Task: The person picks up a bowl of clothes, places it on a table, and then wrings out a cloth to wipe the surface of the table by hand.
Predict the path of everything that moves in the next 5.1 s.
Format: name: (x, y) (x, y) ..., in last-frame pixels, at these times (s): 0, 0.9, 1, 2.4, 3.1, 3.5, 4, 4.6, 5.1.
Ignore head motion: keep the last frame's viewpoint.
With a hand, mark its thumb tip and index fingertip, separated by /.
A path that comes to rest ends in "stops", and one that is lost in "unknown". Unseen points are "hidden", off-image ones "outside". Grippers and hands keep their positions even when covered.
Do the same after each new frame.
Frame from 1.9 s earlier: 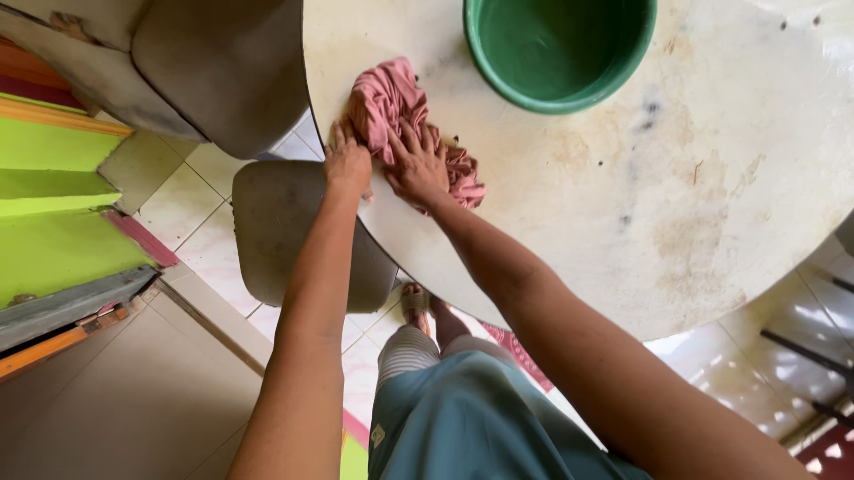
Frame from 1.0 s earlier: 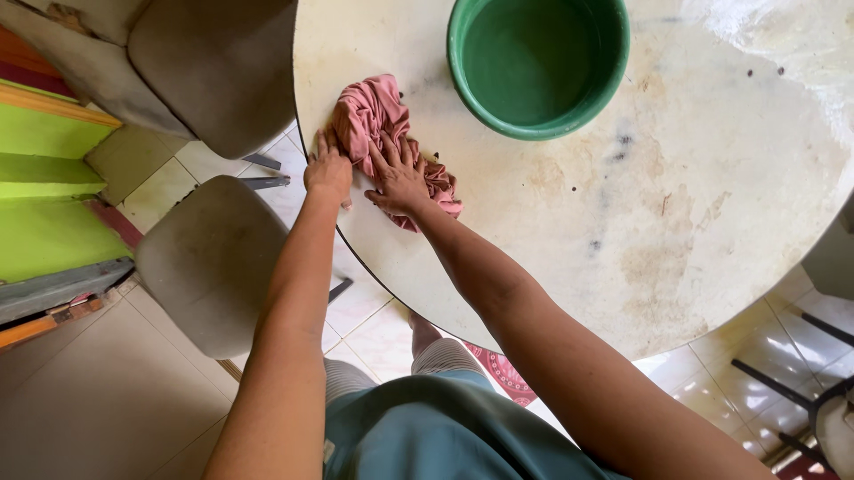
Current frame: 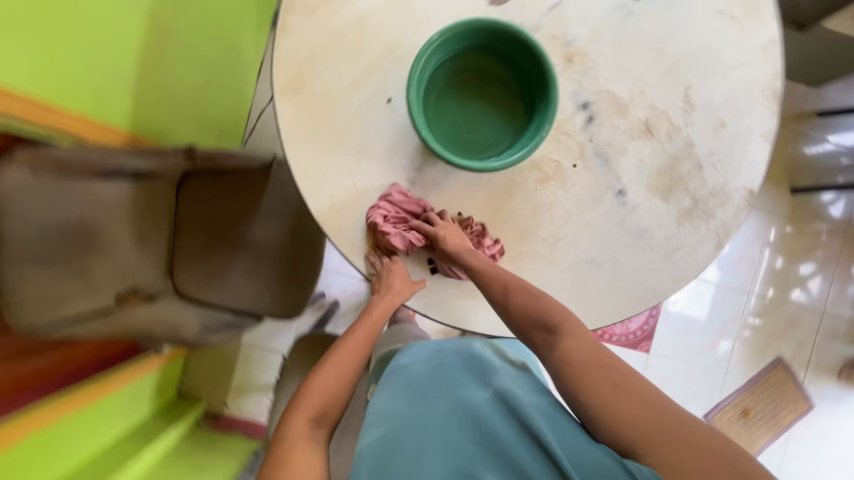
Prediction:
pink cloth: (416, 229) (481, 95) (477, 97) (451, 151) (456, 161) (456, 170) (456, 160) (472, 150) (474, 150)
left hand: (422, 281)/(392, 256) (484, 85)/(457, 60) (482, 90)/(462, 61) (476, 140)/(448, 118) (493, 155)/(486, 138) (491, 173)/(499, 160) (492, 155)/(487, 139) (469, 181)/(512, 139) (483, 169)/(488, 157)
right hand: (425, 245)/(408, 222) (474, 104)/(482, 81) (468, 111)/(480, 86) (438, 162)/(467, 142) (450, 170)/(498, 151) (449, 180)/(477, 150) (452, 156)/(478, 141) (475, 132)/(490, 117) (469, 121)/(499, 113)

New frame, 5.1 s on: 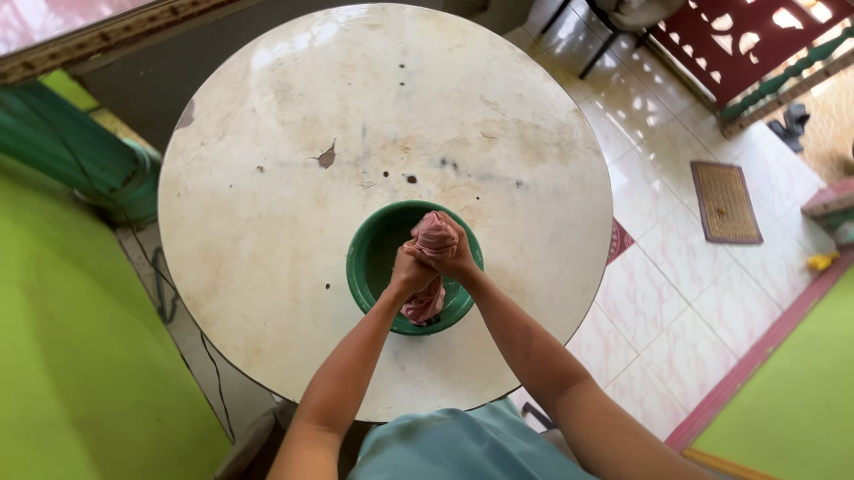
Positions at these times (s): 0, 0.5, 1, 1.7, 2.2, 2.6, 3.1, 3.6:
pink cloth: (430, 260) (442, 244) (442, 230) (433, 248) (446, 238) (448, 234) (424, 239) (331, 166)
left hand: (444, 263)/(438, 253) (451, 245)/(446, 217) (422, 250)/(406, 225) (391, 248)/(437, 250) (445, 290)/(433, 287) (439, 282)/(438, 280) (401, 247)/(426, 229) (312, 160)/(340, 181)
right hand: (414, 249)/(425, 227) (420, 281)/(415, 254) (422, 253)/(422, 244) (409, 267)/(402, 246) (412, 260)/(422, 228) (418, 253)/(424, 246) (414, 257)/(416, 224) (356, 161)/(360, 172)

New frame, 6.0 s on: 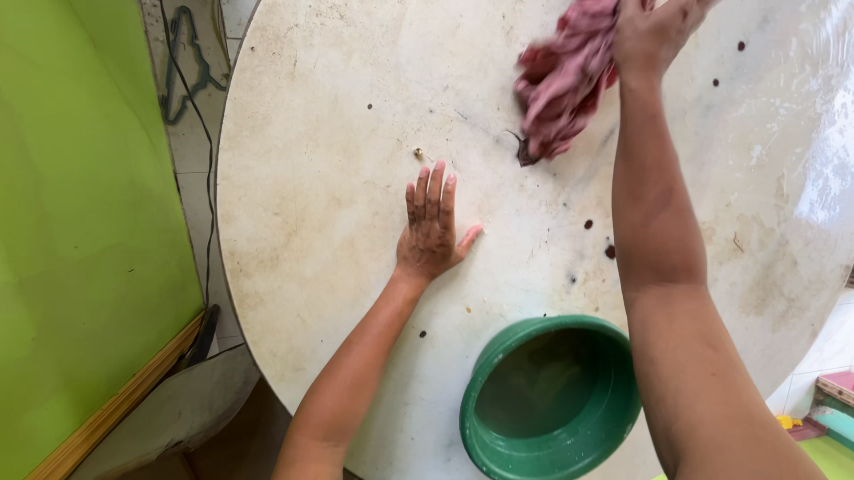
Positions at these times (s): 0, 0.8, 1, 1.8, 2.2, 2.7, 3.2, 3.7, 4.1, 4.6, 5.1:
pink cloth: (567, 73) (435, 43) (389, 32) (463, 165) (434, 127) (324, 343) (466, 167) (348, 160) (347, 357) (424, 370) (465, 384)
left hand: (481, 226)/(448, 176) (486, 230)/(442, 174) (486, 245)/(421, 179) (323, 326)/(284, 297) (353, 344)/(275, 299) (313, 369)/(258, 344) (333, 381)/(276, 353) (334, 389)/(259, 356) (307, 402)/(256, 377) (412, 415)/(364, 388) (488, 452)/(453, 398)

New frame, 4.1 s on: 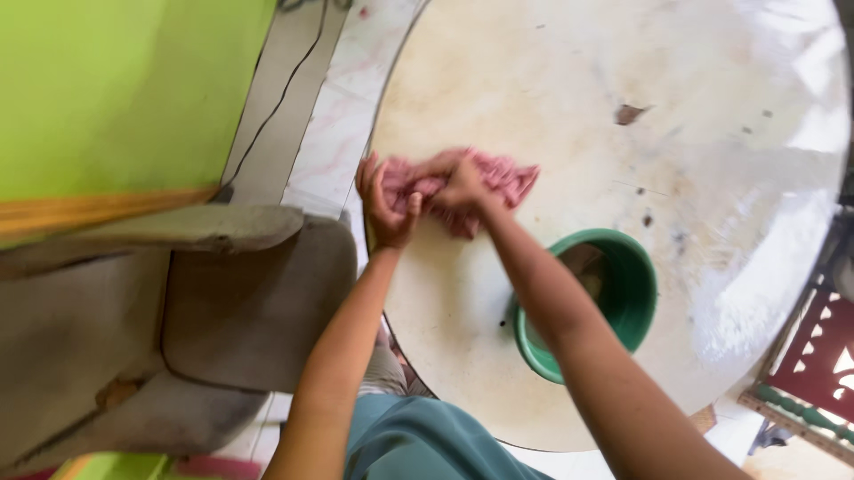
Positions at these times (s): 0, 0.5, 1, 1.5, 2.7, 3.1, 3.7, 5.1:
pink cloth: (456, 187) (496, 236) (522, 261) (538, 280) (592, 98) (563, 92) (528, 206) (590, 177)
green plastic basin: (584, 307) (584, 307) (584, 307) (638, 313) (659, 302) stops
left hand: (423, 197)/(385, 165) (480, 262)/(449, 226) (511, 335)/(501, 276) (518, 349)/(540, 308) (551, 75)/(553, 71) (523, 80)/(528, 58) (503, 220)/(523, 184) (563, 211)/(583, 178)
right hand: (422, 197)/(411, 176) (454, 269)/(461, 253) (514, 344)/(505, 326) (581, 345)/(552, 348) (622, 113)/(610, 108) (561, 97)/(571, 90) (530, 241)/(539, 222) (597, 186)/(617, 168)

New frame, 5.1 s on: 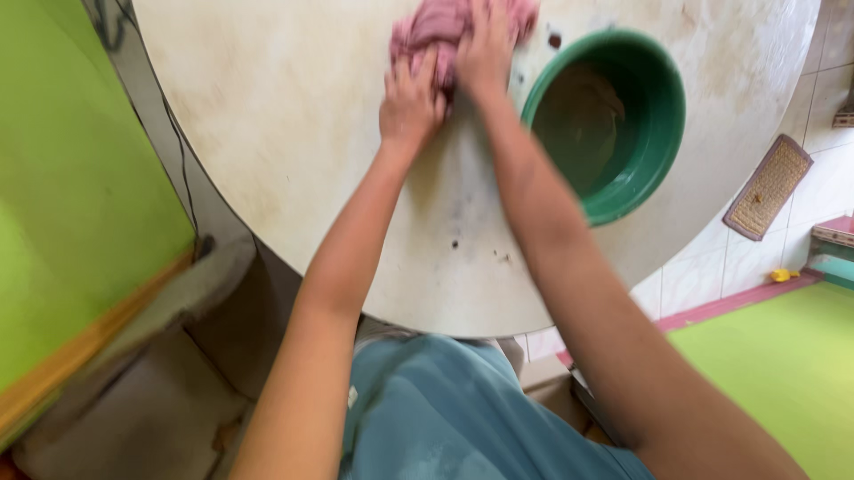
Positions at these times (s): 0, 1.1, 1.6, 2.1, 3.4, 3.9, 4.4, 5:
pink cloth: (447, 33) (426, 51) hidden hidden (713, 345) (660, 262) (612, 189) (612, 189)
left hand: (438, 94)/(432, 46) (408, 96)/(401, 55) (315, 146)/(284, 121) (270, 195)/(256, 186) (573, 272)/(555, 249) (559, 133)/(549, 123) (585, 181)/(577, 174) (571, 225)/(561, 199)
right hand: (469, 33)/outside (412, 96)/(476, 70) unknown

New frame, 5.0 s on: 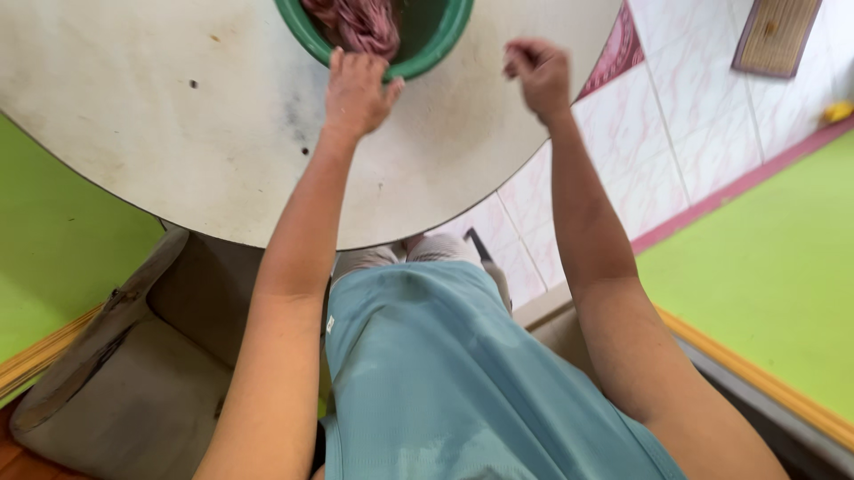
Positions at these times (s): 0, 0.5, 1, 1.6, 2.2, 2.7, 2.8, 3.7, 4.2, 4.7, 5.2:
pink cloth: (358, 23) (358, 23) (358, 23) outside outside outside outside outside outside (384, 5) (379, 30)
left hand: (401, 87)/(382, 63) (392, 115)/(380, 61) (380, 89)/(377, 60) (395, 46)/outside outside outside outside outside outside (392, 17)/outside (382, 30)/outside

